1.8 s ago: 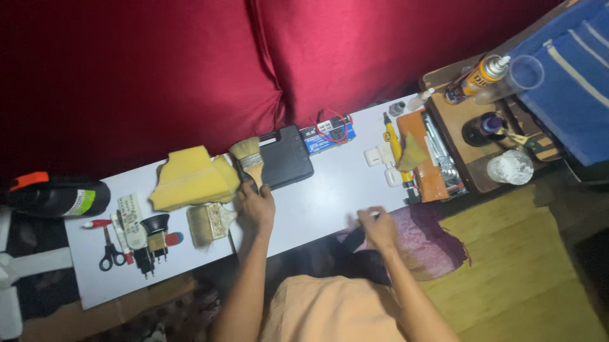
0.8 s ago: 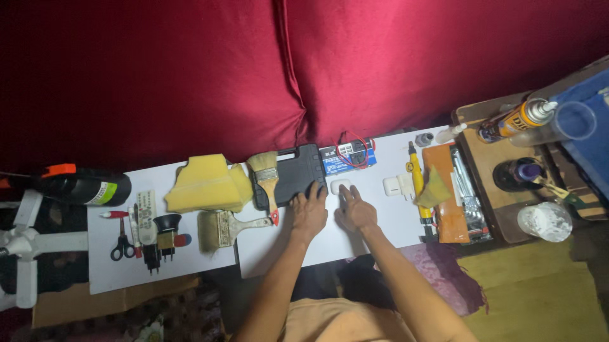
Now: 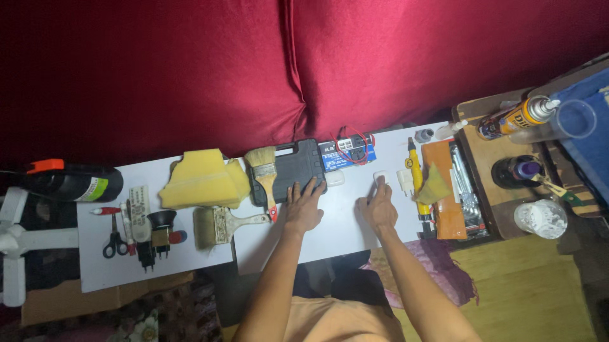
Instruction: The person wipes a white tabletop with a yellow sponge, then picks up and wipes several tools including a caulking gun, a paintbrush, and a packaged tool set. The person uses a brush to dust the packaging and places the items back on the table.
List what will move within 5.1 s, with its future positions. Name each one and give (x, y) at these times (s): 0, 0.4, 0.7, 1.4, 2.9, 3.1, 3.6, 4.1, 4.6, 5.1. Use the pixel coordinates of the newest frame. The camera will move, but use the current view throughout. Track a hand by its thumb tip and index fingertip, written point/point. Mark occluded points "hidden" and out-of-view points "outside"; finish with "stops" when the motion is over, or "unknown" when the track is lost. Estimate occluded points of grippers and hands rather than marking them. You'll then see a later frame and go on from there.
square white charger: (381, 179) (357, 175) (351, 174) (355, 180) (348, 169) stops
white plug adapter with prongs: (405, 181) (405, 181) (405, 181) (405, 181) (363, 170) (363, 169) (359, 165) stops
larger yellow sponge wedge: (433, 186) (433, 186) (433, 186) (433, 186) (433, 186) (433, 186) (435, 179) (395, 192) (370, 204) (356, 229)
left hand: (320, 212)/(322, 182) (318, 211)/(321, 181) (318, 212)/(321, 181) (318, 211)/(321, 181) (320, 212)/(322, 180) (321, 212)/(323, 179) (321, 208)/(321, 179) (323, 205)/(319, 181) (300, 249)/(294, 226) (295, 260)/(294, 231)
right hand: (361, 199)/(384, 177) (347, 197)/(359, 175) (342, 197)/(353, 173) (348, 188)/(361, 172) (348, 193)/(358, 171) (346, 195)/(356, 170) (420, 189)/(459, 187) (392, 203)/(409, 187) (358, 216)/(375, 206) (341, 237)/(353, 227)

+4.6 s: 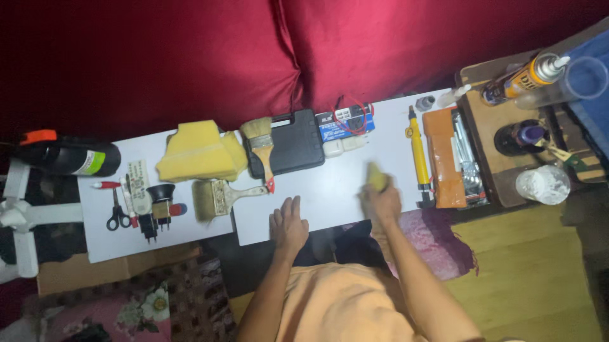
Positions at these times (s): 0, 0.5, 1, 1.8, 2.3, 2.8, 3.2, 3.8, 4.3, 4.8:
larger yellow sponge wedge: (376, 178) (361, 202) (421, 220) (358, 215) (353, 209) (318, 215) (326, 229) (341, 211) (336, 219) (381, 231)
left hand: (304, 222)/(298, 200) (299, 233)/(298, 205) (310, 231)/(303, 203) (303, 233)/(295, 207) (272, 247)/(264, 218) (270, 248)/(269, 221) (273, 246)/(269, 222) (279, 245)/(283, 216) (279, 239)/(283, 218) (279, 238)/(285, 218)
right hand: (364, 189)/(381, 180) (346, 210)/(358, 201) (405, 222)/(422, 227) (366, 223)/(376, 213) (343, 217)/(359, 212) (305, 223)/(319, 216) (320, 233)/(331, 223) (339, 214)/(350, 213) (343, 221)/(355, 218) (360, 228)/(377, 233)

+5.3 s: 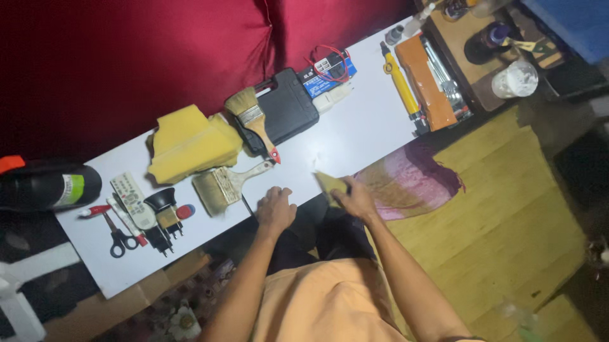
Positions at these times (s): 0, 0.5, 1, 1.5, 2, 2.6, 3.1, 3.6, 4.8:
larger yellow sponge wedge: (330, 185) (377, 171) (364, 121) (387, 138) (332, 172) (283, 206) (297, 200) (300, 124) (288, 124)
small yellow sponge scrap: hidden hidden (395, 174) (438, 194) (401, 150) (332, 180) (385, 179) (359, 196) (313, 117)
left hand: (294, 207)/(290, 192) (348, 189)/(340, 179) (366, 128)/(355, 118) (385, 146)/(384, 138) (332, 182)/(325, 168) (282, 215)/(274, 204) (297, 212)/(290, 201) (298, 127)/(288, 125) (350, 140)/(340, 127)
right hand: (345, 186)/(353, 178) (379, 174)/(382, 171) (394, 160)/(390, 152) (439, 178)/(432, 185) (400, 156)/(409, 149) (329, 181)/(336, 176) (372, 179)/(380, 179) (359, 197)/(362, 196) (415, 126)/(424, 112)

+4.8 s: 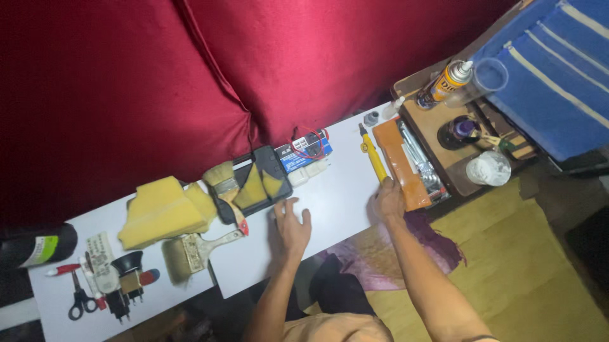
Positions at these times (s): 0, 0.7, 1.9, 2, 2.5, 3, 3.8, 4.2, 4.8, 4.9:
wooden paintbrush with red-tipped handle: (227, 191) (227, 191) (225, 199) (225, 200) (274, 242) (337, 234) (295, 205) (238, 249) (232, 241) (222, 261)
yellow hand pump tool with black T-handle: (375, 161) (337, 191) (193, 230) (195, 225) (247, 224) (280, 220) (254, 224) (225, 221) (212, 232) (215, 230)
left hand: (306, 210)/(296, 198) (332, 204)/(324, 195) (199, 243)/(191, 239) (200, 239)/(191, 236) (251, 246)/(233, 215) (282, 240)/(271, 212) (256, 243)/(242, 214) (222, 244)/(219, 220) (195, 238)/(211, 218) (194, 237)/(211, 218)
right hand: (379, 192)/(388, 179) (344, 218)/(338, 210) (242, 227)/(242, 232) (249, 230)/(247, 230) (291, 252)/(293, 244) (341, 245)/(334, 236) (305, 228)/(299, 222) (265, 249)/(261, 243) (248, 264)/(240, 258) (250, 268)/(243, 262)

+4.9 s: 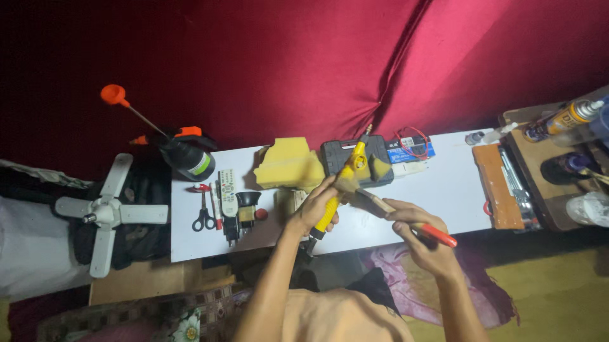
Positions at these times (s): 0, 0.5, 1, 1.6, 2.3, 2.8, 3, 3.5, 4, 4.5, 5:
wooden paintbrush with red-tipped handle: (381, 205) (421, 201) (443, 195) (454, 241) (415, 249) (409, 254) (405, 251) (421, 230) (462, 176) (451, 172) (416, 191)
yellow hand pump tool with black T-handle: (338, 192) (353, 200) (374, 190) (364, 167) (371, 173) (361, 172) (357, 171) (361, 181) (375, 190) (367, 188) (354, 195)
left hand: (334, 189)/(343, 179) (355, 206)/(357, 188) (374, 190)/(372, 171) (364, 160)/(364, 156) (368, 153)/(369, 161) (363, 156)/(361, 161) (357, 156)/(357, 162) (357, 169)/(368, 170) (373, 187)/(378, 185) (373, 197)/(365, 184) (361, 202)/(352, 189)
right hand: (400, 219)/(394, 212) (440, 222)/(436, 218) (451, 208)/(445, 203) (439, 243)/(421, 232) (395, 245)/(402, 243) (385, 246)/(392, 241) (386, 254)/(388, 234) (440, 207)/(419, 206) (452, 202)/(451, 197) (440, 192)/(444, 192) (433, 195)/(434, 194)

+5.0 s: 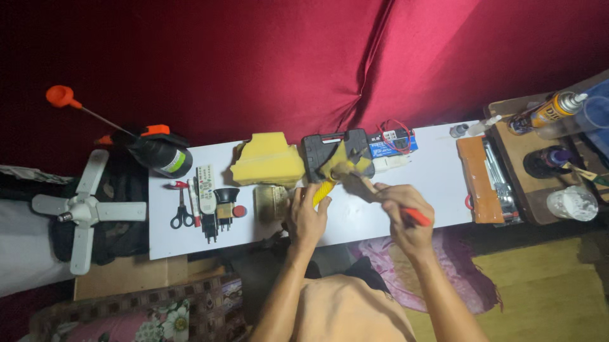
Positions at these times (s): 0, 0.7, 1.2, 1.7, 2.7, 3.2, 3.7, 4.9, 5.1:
wooden paintbrush with red-tipped handle: (371, 192) (389, 188) (282, 168) (274, 160) stops
yellow hand pump tool with black T-handle: (323, 192) (315, 203) (237, 207) (245, 210) (354, 221) (406, 225) (422, 211) (423, 170) (423, 170)
left hand: (330, 199)/(321, 186) (317, 210)/(309, 197) (241, 213)/(237, 212) (241, 211)/(246, 208) (345, 218)/(356, 224) (402, 227)/(403, 228) (413, 202)/(404, 197) (355, 242)/(347, 215) (354, 242)/(346, 215)
right hand: (393, 194)/(393, 194) (406, 181)/(401, 183) (309, 154)/(308, 157) (305, 163)/(306, 170) (399, 186)/(390, 178) (458, 209)/(456, 199) (419, 236)/(417, 230) (455, 191)/(485, 183) (467, 201)/(499, 192)

